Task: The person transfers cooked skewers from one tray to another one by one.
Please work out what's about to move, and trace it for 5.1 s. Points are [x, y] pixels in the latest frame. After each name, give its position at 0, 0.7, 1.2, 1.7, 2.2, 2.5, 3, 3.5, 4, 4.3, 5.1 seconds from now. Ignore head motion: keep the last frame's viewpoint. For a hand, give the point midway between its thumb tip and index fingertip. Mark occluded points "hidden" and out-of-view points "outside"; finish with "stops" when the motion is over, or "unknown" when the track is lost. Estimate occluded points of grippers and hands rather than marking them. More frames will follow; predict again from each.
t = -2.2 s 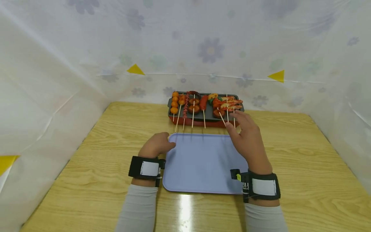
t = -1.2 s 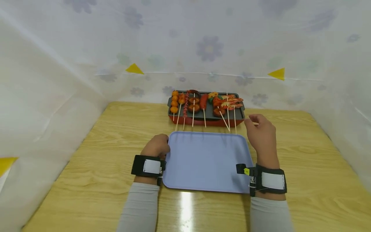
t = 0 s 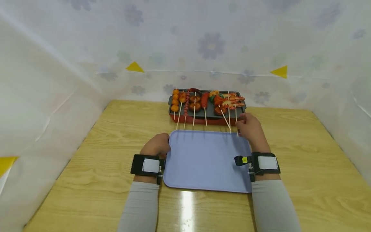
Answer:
shrimp skewer: [236, 105] [244, 106] [243, 104] [241, 104] [245, 99] [252, 95] [246, 105] [250, 126] [247, 143] [244, 148] [240, 152]
right hand: [240, 119] [244, 121] [244, 124] [243, 128] [247, 126] [250, 123] [252, 128] [255, 154] [254, 172] [253, 175] [245, 161]

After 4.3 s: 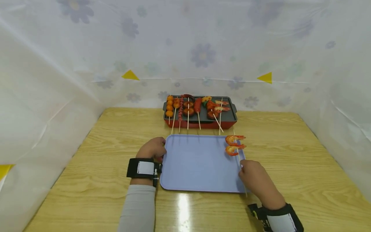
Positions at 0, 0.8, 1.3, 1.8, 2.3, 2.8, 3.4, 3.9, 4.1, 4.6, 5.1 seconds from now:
right hand: [245, 174] [238, 160] [235, 156] [240, 143] [235, 127] [227, 122] [225, 124] [225, 126] [225, 127] [226, 129] [228, 129]

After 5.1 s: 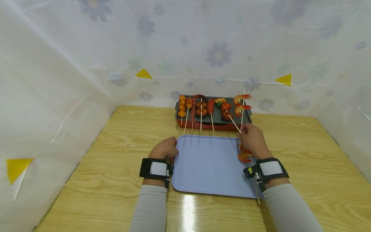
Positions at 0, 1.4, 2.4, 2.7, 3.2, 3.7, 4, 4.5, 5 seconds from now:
shrimp skewer: [242, 108] [251, 114] [255, 140] [248, 144] [244, 150] [240, 152] stops
right hand: [243, 132] [251, 137] [259, 165] [255, 170] [249, 174] [249, 173] [246, 167] [240, 163] [245, 143]

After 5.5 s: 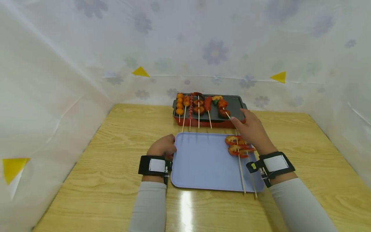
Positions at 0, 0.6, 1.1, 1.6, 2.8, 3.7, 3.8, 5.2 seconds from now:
mixed vegetable and mushroom skewer: [224, 112] [224, 114] [224, 113] [225, 113] [227, 112] [231, 131] [232, 134] [231, 161]
right hand: [238, 113] [233, 119] [228, 124] [228, 127] [227, 128] [232, 150] [233, 153] [237, 179]

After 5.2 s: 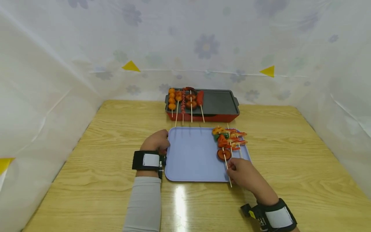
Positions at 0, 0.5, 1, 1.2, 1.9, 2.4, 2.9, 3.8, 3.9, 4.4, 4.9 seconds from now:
red sausage skewer: [200, 102] [200, 102] [200, 102] [200, 102] [200, 102] [200, 102] [200, 102] [203, 104] [203, 104] [203, 107] [208, 107]
right hand: [229, 171] [228, 165] [230, 151] [231, 149] [233, 141] [224, 123] [210, 112] [206, 114] [206, 114] [204, 121] [208, 123]

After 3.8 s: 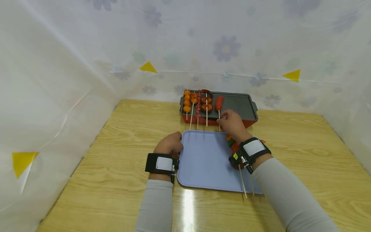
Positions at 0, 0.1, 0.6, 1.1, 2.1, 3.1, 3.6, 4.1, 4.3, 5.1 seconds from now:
red sausage skewer: [219, 107] [219, 107] [219, 111] [224, 111] [235, 116] [228, 146] [227, 150] stops
right hand: [221, 117] [221, 118] [220, 125] [223, 127] [235, 136] [237, 165] [236, 167] [232, 148] [231, 148] [269, 137]

